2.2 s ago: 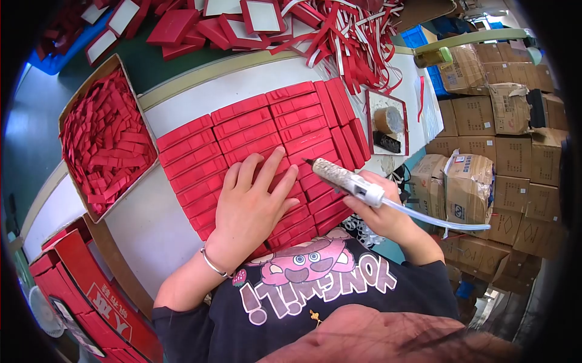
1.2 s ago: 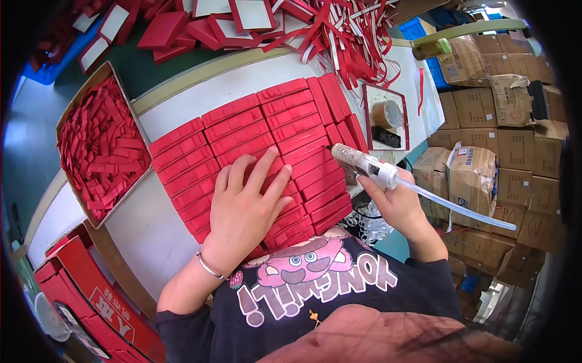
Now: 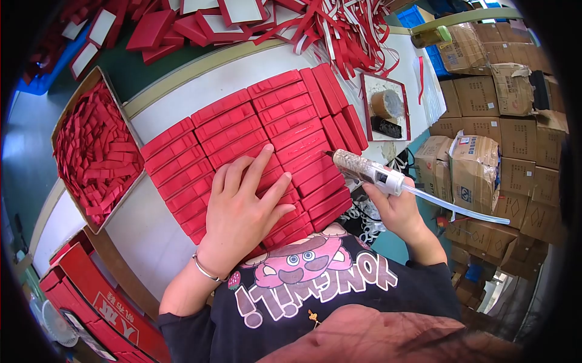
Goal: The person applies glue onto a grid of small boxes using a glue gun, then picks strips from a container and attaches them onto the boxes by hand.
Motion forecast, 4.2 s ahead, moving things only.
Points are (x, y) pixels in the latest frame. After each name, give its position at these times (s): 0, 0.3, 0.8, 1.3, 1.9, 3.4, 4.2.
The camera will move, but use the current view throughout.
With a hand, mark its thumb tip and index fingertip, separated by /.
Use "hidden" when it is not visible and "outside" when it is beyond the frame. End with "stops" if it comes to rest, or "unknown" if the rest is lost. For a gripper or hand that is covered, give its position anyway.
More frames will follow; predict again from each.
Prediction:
hot glue gun with glue stick: (371, 173) (368, 176) (359, 200) (370, 186) (373, 187) (406, 123) (406, 123)
left hand: (285, 208)/(284, 179) (285, 208)/(285, 178) (290, 217)/(295, 189) (290, 216)/(295, 188) (289, 214)/(296, 188) (98, 126)/(91, 130) (278, 209)/(279, 187)
right hand: (361, 188)/(363, 175) (358, 193)/(365, 177) (349, 219)/(355, 201) (360, 202)/(363, 189) (366, 202)/(376, 185) (410, 154)/(413, 148) (320, 140)/(319, 138)

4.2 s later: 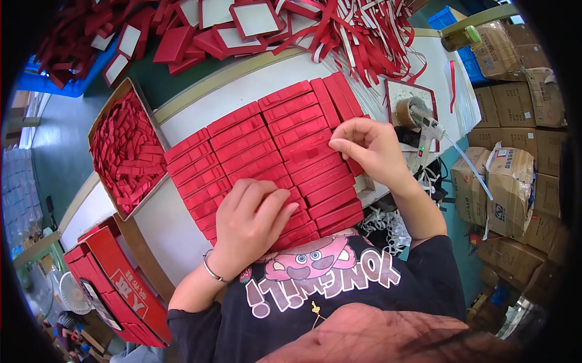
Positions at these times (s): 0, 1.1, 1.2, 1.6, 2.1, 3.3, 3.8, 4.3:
red ribbon bow strip: (309, 156) (310, 144) (309, 143) (305, 146) stops
red ribbon bow strip: hidden hidden hidden hidden hidden (320, 190) (310, 160) (311, 161)
left hand: (289, 205)/(287, 185) (306, 190)/(298, 146) (305, 190)/(298, 147) (235, 169)/(231, 147) (143, 153)/(141, 147) (298, 228)/(306, 211) (301, 210)/(296, 166) (308, 212)/(300, 166)
right hand: (331, 143)/(331, 142) (322, 173)/(319, 141) (323, 171)/(323, 140) (322, 170)/(319, 142) (381, 156)/(394, 176) (339, 179)/(338, 176) (327, 156)/(329, 147) (317, 196)/(321, 158)

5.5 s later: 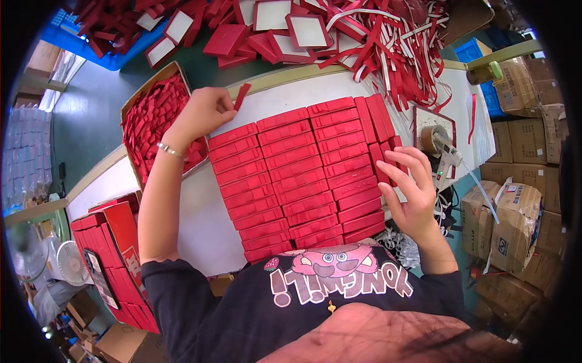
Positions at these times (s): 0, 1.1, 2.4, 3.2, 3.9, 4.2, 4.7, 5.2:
red ribbon bow strip: (242, 96) (357, 217) (350, 179) stops
red ribbon bow strip: hidden hidden hidden hidden hidden (237, 162) (351, 209) (351, 186)
left hand: (234, 114)/(228, 114) (329, 234)/(342, 226) (337, 225)/(340, 181) (334, 218)/(337, 180) (185, 142)/(182, 137) (229, 170)/(225, 165) (336, 222)/(335, 213) (335, 224)/(342, 187)
right hand: (381, 184)/(382, 164) (372, 220)/(367, 203) (351, 207)/(361, 175) (353, 203)/(362, 173) (364, 194)/(367, 174) (370, 217)/(374, 199) (368, 208)/(368, 204) (365, 183)/(367, 176)

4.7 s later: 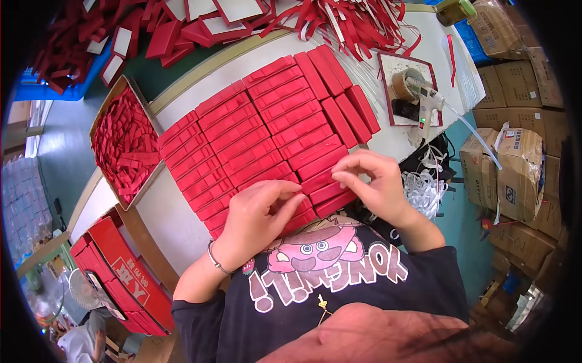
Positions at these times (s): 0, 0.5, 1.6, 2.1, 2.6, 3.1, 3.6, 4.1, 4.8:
red ribbon bow strip: (317, 181) (315, 155) stops
left hand: (300, 200)/(296, 190) (305, 202)/(301, 159) (309, 205)/(307, 157) (306, 203)/(300, 159) (265, 182)/(258, 188) (266, 185)/(265, 186) (262, 187)/(253, 189) (293, 173)/(287, 167) (205, 158)/(204, 167)
right hand: (338, 177)/(337, 172) (329, 149)/(330, 140) (322, 186)/(326, 149) (326, 186)/(331, 149) (360, 144)/(359, 127) (348, 135)/(343, 128) (471, 131)/(466, 139) (459, 169)/(452, 183) (386, 172)/(389, 162)

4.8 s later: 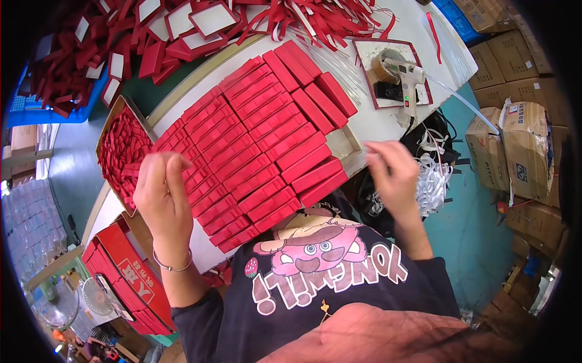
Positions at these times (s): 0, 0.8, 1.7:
left hand: (178, 157)/(180, 166) (251, 174)/(247, 162) (297, 217)/(302, 179)
right hand: (366, 155)/(369, 145) (276, 160)/(272, 151) (322, 191)/(335, 140)

